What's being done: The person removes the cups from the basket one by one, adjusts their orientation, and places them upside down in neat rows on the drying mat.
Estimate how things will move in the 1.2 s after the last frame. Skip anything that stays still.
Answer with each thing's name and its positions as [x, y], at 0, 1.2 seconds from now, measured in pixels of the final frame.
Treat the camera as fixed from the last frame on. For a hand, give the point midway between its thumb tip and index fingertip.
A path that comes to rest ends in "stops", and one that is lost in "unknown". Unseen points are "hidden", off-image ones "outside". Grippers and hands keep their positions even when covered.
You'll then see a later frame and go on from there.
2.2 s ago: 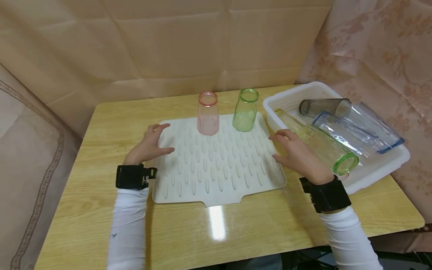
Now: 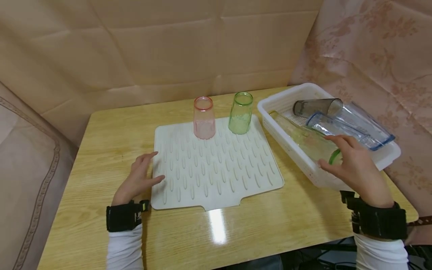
green translucent cup: [320, 148] [294, 109]
right hand: [325, 150] [304, 108]

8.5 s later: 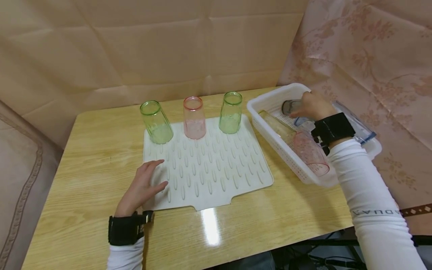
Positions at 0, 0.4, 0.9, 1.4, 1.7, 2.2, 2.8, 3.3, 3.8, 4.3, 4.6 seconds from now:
blue translucent cup: [321, 131] [321, 131] [321, 131] [320, 132] [319, 132] [320, 133] [321, 129] [314, 125] [305, 118] [285, 113] [272, 113]
right hand: [296, 111] [301, 117] [299, 124] [303, 123] [302, 122] [301, 128] [307, 112] [302, 104] [297, 97] [280, 92] [270, 94]

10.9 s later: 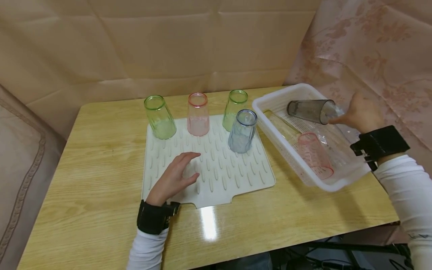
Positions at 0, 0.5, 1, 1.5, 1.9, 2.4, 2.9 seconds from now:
blue translucent cup: [348, 124] [342, 124] [328, 118] [314, 114] [298, 119] [270, 133] [242, 144]
right hand: [340, 115] [334, 113] [324, 102] [313, 95] [297, 103] [269, 120] [245, 130]

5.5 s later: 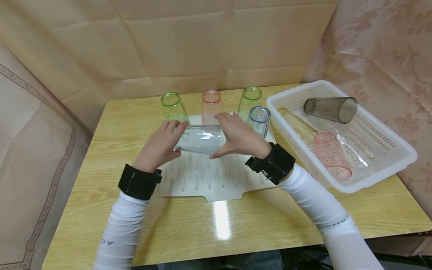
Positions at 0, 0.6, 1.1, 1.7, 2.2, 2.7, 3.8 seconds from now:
blue translucent cup: [200, 140] [190, 138] [194, 141] [200, 135] [207, 130] [208, 133] [192, 125]
left hand: [184, 138] [178, 134] [185, 134] [189, 133] [204, 117] [213, 119] [197, 108]
right hand: [213, 137] [192, 141] [196, 145] [203, 140] [207, 135] [207, 136] [209, 133]

